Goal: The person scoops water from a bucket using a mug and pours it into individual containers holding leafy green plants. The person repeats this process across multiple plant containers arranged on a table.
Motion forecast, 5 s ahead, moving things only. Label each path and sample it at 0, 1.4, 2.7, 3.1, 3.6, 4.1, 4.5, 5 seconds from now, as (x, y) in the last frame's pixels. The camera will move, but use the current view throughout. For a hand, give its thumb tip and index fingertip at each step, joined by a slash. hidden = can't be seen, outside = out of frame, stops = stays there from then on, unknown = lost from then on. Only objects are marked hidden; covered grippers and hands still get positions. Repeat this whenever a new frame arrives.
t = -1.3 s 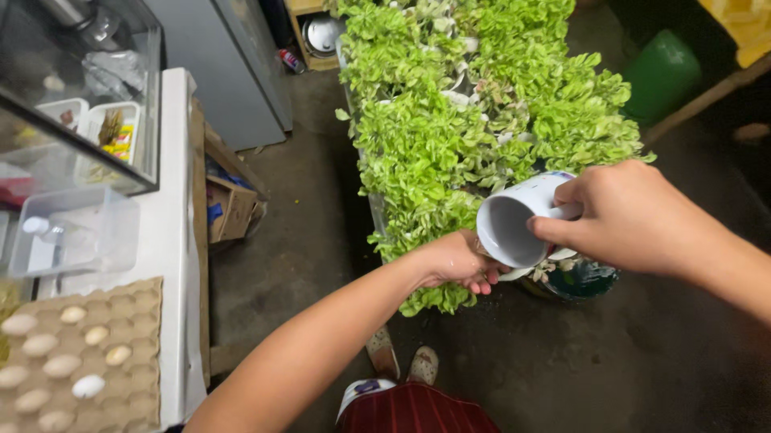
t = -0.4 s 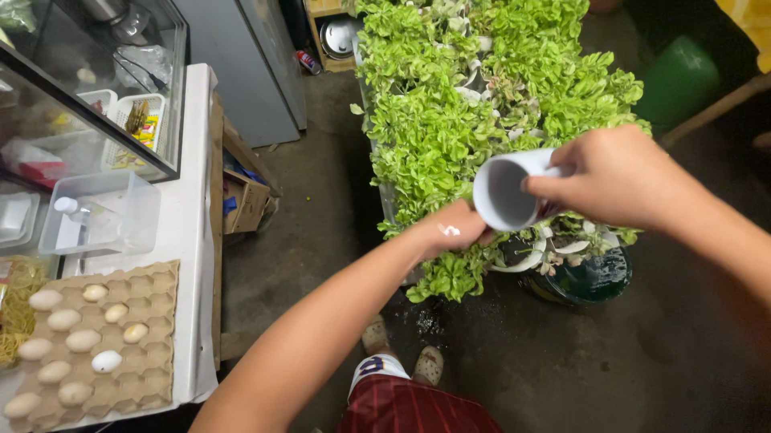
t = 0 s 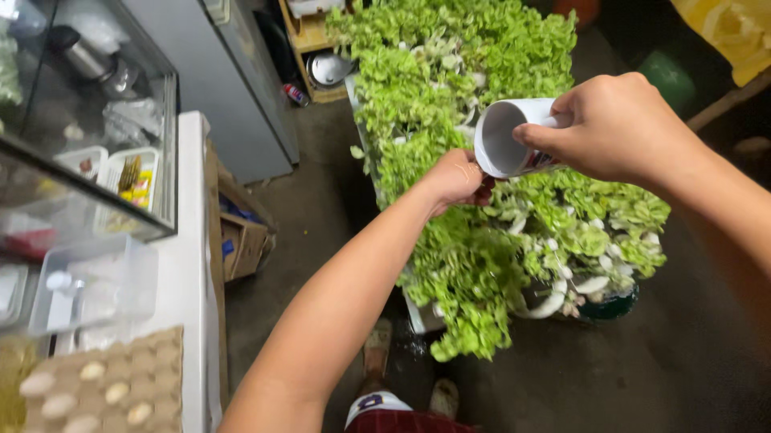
white patterned mug: (516, 137) (480, 25) (569, 20) (711, 191) outside (731, 264) (657, 260) (584, 289)
left hand: (496, 162)/(500, 175) (469, 68)/(470, 80) (524, 59)/(511, 79) (608, 167)/(590, 175) (746, 277)/(738, 278) (739, 270)/(720, 288) (662, 268)/(653, 277) (589, 289)/(574, 291)
right hand: (525, 138)/(562, 121) (475, 23)/(511, 30) (578, 14)/(591, 41) (749, 185)/(733, 205) outside (727, 285)/(714, 292) (685, 271)/(679, 271) (685, 320)/(681, 322)

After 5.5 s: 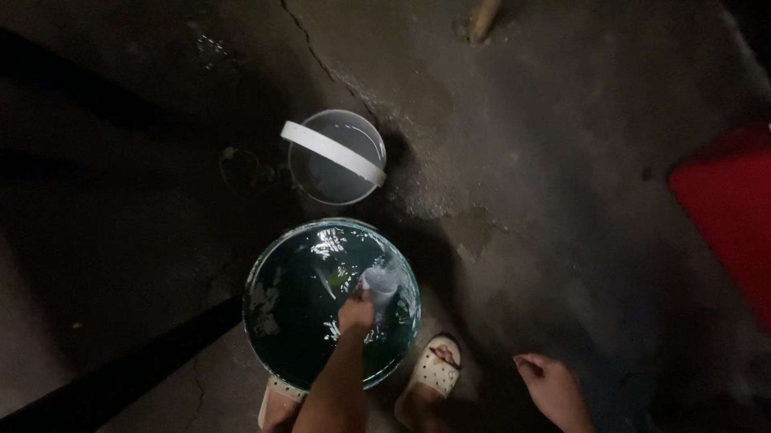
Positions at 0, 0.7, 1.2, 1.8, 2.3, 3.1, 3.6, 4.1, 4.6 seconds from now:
white patterned mug: (378, 289) (48, 333) hidden hidden hidden hidden hidden hidden hidden
left hand: (367, 291)/(363, 303) outside unknown
right hand: (519, 362)/(518, 360) outside unknown

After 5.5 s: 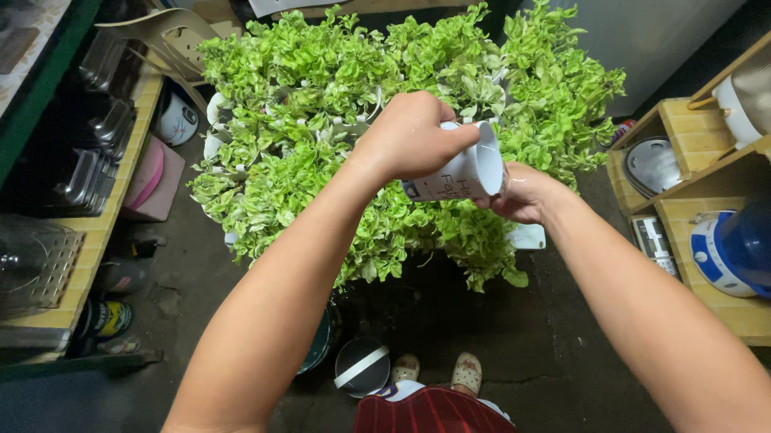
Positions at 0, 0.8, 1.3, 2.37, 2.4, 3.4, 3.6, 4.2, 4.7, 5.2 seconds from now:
white patterned mug: (458, 166) (455, 125) (444, 98) (425, 100) (436, 99) (333, 113) (282, 123) (304, 133) (356, 145) (269, 150)
left hand: (473, 132)/(447, 143) (464, 84)/(440, 102) (453, 48)/(427, 69) (449, 57)/(423, 60) (461, 58)/(434, 60) (345, 71)/(325, 79) (290, 82)/(270, 87) (317, 103)/(294, 102) (367, 121)/(346, 117) (261, 148)/(247, 141)
right hand: (476, 184)/(472, 179) (471, 131)/(469, 131) (468, 108)/(472, 105) (456, 109)/(459, 105) (465, 110)/(468, 105) (373, 120)/(383, 128) (328, 123)/(327, 124) (333, 127)/(332, 133) (390, 142)/(391, 151) (282, 166)/(279, 167)

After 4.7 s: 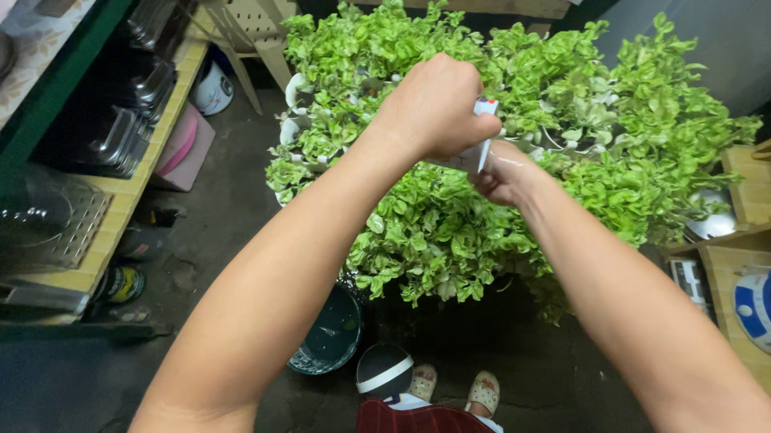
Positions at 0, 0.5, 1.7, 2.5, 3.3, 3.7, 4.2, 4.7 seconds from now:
white patterned mug: (467, 142) (389, 138) (292, 328) (315, 360) (323, 344) (282, 334) (313, 277) (525, 186)
left hand: (487, 120)/(460, 114) (382, 135)/(368, 127) (284, 326)/(274, 335) (320, 362)/(318, 365) (308, 356)/(313, 359) (251, 347)/(260, 353) (270, 289)/(285, 302) (483, 172)/(482, 198)
right hand: (465, 143)/(466, 153) (366, 156)/(361, 157) (333, 321)/(345, 320) (382, 379)/(391, 379) (364, 354)/(373, 357) (300, 337)/(310, 346) (486, 243)/(476, 251) (653, 194)/(639, 204)

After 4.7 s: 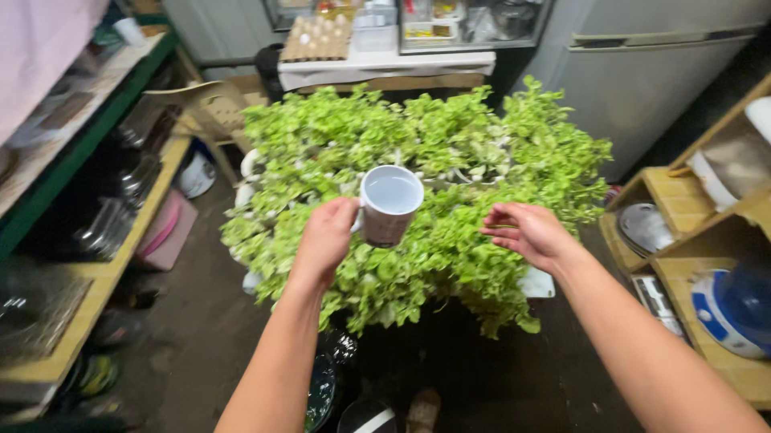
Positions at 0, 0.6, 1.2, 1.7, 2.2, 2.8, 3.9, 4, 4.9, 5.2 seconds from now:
white patterned mug: (389, 206) (515, 139) (581, 94) (573, 92) (567, 96) (533, 102) (422, 119) (425, 117) (540, 64) (559, 59)
left hand: (355, 199)/(361, 218) (502, 119)/(493, 135) (573, 73)/(558, 88) (566, 71)/(550, 88) (562, 76)/(542, 89) (523, 83)/(507, 99) (413, 101)/(399, 112) (417, 98)/(402, 111) (539, 44)/(521, 59) (561, 37)/(541, 50)
right hand: (500, 205)/(493, 213) (535, 161)/(535, 164) (567, 130)/(571, 137) (564, 118)/(574, 124) (544, 138)/(544, 142) (513, 127)/(515, 131) (413, 143)/(420, 150) (418, 142)/(415, 151) (517, 85)/(524, 93) (529, 78)/(529, 82)

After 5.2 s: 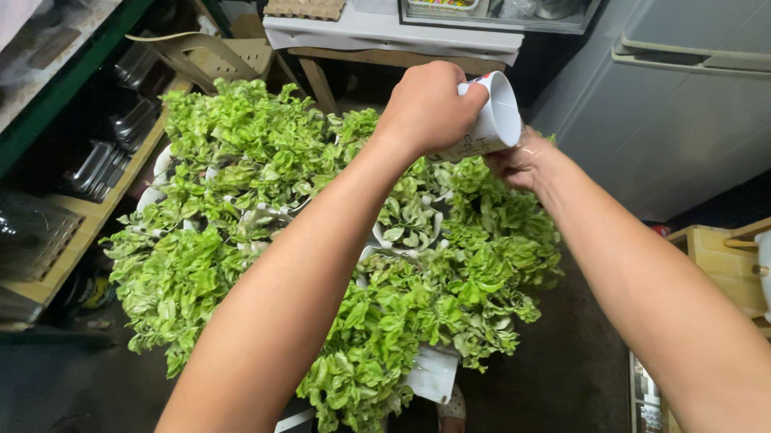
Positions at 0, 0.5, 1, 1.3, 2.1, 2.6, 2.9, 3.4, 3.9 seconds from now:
white patterned mug: (484, 118) (504, 140) (501, 106) (501, 92) (408, 78) (366, 75) (342, 71) (332, 77) (270, 112)
left hand: (482, 86)/(463, 97) (502, 110)/(478, 117) (502, 79)/(480, 90) (502, 68)/(479, 78) (401, 52)/(381, 64) (360, 50)/(345, 59) (335, 43)/(318, 53) (323, 56)/(309, 64) (258, 98)/(240, 104)
right hand: (482, 118)/(479, 125) (500, 164)/(492, 177) (494, 120)/(491, 125) (492, 105)/(492, 106) (423, 92)/(430, 107) (375, 91)/(382, 91) (369, 85)/(383, 95) (353, 102)/(357, 108) (310, 132)/(316, 138)

